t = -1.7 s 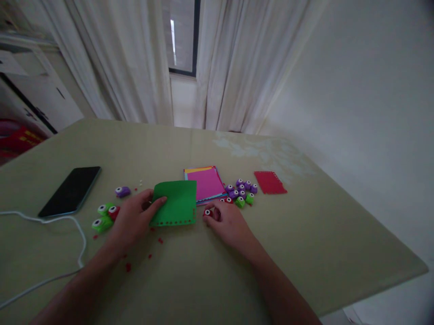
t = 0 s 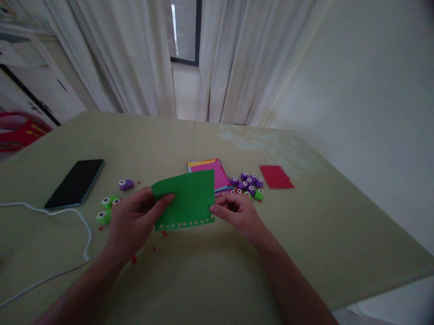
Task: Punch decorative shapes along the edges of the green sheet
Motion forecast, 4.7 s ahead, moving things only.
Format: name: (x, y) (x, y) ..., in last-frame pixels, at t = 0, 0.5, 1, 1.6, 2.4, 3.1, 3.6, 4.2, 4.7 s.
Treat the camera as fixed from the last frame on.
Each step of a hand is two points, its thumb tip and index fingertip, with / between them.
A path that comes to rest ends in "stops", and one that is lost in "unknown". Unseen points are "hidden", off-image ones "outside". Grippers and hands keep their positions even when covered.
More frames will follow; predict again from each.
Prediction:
green paper sheet: (186, 200) (198, 198) (195, 205) (193, 210) (188, 206) (187, 217) (188, 204) (188, 207) (187, 207)
purple craft punch: (126, 184) (126, 184) (138, 187) (150, 189) (203, 218) (215, 196) (219, 192) (218, 196) (217, 199)
left hand: (172, 195)/(170, 195) (161, 187)/(162, 182) (140, 190)/(140, 183) (150, 191)/(155, 181) (194, 225)/(200, 214) (181, 207)/(173, 204) (180, 193)/(180, 194) stops
right hand: (210, 207)/(216, 214) (215, 193)/(223, 206) (212, 197)/(215, 205) (206, 204)/(208, 205) (194, 229)/(192, 209) (217, 194)/(215, 189) (220, 191)/(218, 186) (219, 194)/(216, 190) (217, 197)/(215, 191)

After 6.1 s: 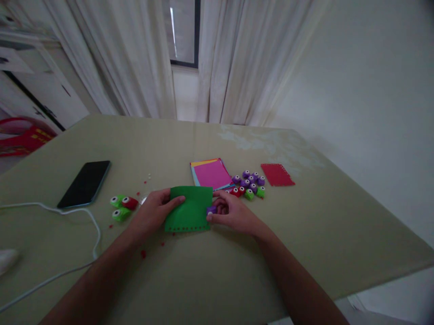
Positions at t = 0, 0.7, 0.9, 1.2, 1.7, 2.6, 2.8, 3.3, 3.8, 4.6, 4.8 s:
left hand: (188, 197)/(185, 202) (183, 200)/(177, 194) (182, 200)/(176, 195) (183, 201)/(178, 198) (183, 201)/(180, 199) (183, 201)/(179, 200) (183, 200)/(178, 200) (183, 200)/(178, 199) (181, 199)/(176, 194) stops
right hand: (207, 219)/(209, 200) (208, 209)/(209, 202) (210, 209)/(207, 206) (209, 209)/(207, 206) (209, 209)/(207, 206) (208, 209)/(207, 206) (208, 209)/(207, 206) (208, 209)/(207, 206) (210, 203)/(210, 204) (208, 203)/(215, 211) (206, 204)/(214, 211)

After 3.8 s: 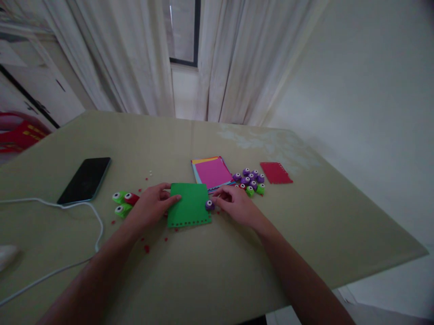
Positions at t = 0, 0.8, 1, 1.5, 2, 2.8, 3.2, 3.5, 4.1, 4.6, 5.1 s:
purple craft punch: (210, 205) (210, 206) (209, 205) (209, 204) (209, 204) (209, 204) (207, 205) (208, 204) (209, 205) (210, 203) (222, 194)
right hand: (212, 198)/(212, 200) (210, 199)/(217, 207) (209, 200)/(216, 207) (209, 204)/(220, 205) (207, 205)/(220, 205) (209, 206)/(220, 204) (209, 207)/(218, 208) (211, 207)/(218, 206) (214, 208)/(218, 206) (209, 203)/(208, 196) (221, 196)/(219, 194)

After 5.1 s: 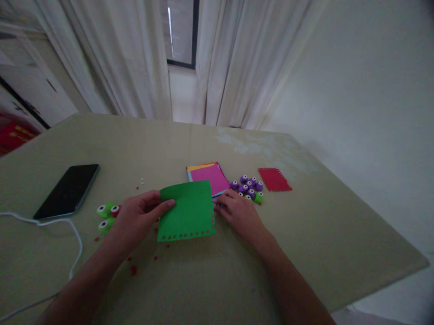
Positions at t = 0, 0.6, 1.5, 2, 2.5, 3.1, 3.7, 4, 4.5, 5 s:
green paper sheet: (187, 211) (193, 215) (205, 189) (200, 207) (199, 211) (186, 214) (186, 214) (186, 221) (185, 217) (189, 217)
purple craft punch: (218, 205) (230, 206) (230, 206) (230, 206) (230, 206) (230, 206) (230, 206) hidden hidden hidden
red craft punch: (116, 210) (125, 208) (137, 204) (164, 229) (169, 225) (199, 219) (202, 217) (212, 207) (216, 197) (218, 196)
left hand: (176, 201)/(171, 208) (178, 208)/(174, 209) (142, 204)/(144, 199) (159, 196)/(163, 195) (172, 232)/(173, 227) (195, 226)/(205, 214) (196, 225)/(203, 209) (178, 206)/(172, 191) (180, 201)/(175, 194) (183, 200)/(181, 200)
right hand: (217, 206)/(215, 204) (223, 194)/(217, 202) (224, 186)/(227, 200) (216, 195)/(214, 191) (214, 197)/(215, 191) (189, 235)/(190, 214) (193, 230)/(198, 223) (209, 202)/(206, 205) (218, 191)/(211, 197) (221, 191)/(214, 199)

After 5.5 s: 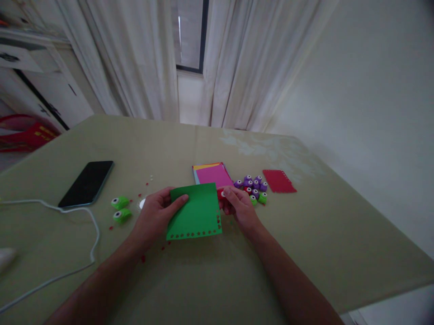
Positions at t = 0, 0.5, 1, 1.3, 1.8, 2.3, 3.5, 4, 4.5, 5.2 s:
red craft punch: (222, 194) (222, 196) (222, 196) (223, 197) (222, 196) (223, 197) (217, 202) (213, 206) (212, 210) (210, 211)
left hand: (190, 196)/(188, 196) (191, 197)/(188, 198) (190, 197)/(188, 198) (191, 198)/(188, 198) (190, 197)/(187, 198) (190, 197)/(187, 199) (188, 195)/(185, 197) (188, 196)/(186, 196) (189, 199)/(186, 202) (188, 206)/(181, 191)
right hand: (223, 188)/(219, 198) (221, 190)/(217, 197) (221, 191)/(219, 201) (223, 190)/(220, 201) (223, 190)/(219, 199) (224, 189)/(219, 199) (214, 195)/(216, 205) (209, 199)/(209, 203) (209, 205)/(211, 202) (209, 207)/(209, 208)

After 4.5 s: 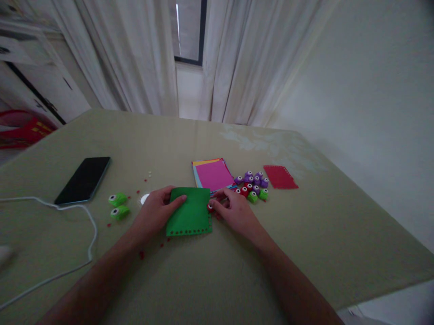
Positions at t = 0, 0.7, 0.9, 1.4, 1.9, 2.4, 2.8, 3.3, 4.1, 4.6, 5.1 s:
left hand: (188, 196)/(185, 199) (187, 203)/(181, 187) stops
right hand: (209, 201)/(211, 199) (209, 204)/(209, 204) (209, 203)/(210, 206) (209, 205)/(209, 206) (209, 205)/(209, 207) (209, 206)/(210, 207) (208, 205)/(211, 206) (208, 205)/(213, 207) (208, 204)/(217, 206) (208, 207)/(218, 206) (207, 203)/(213, 205)

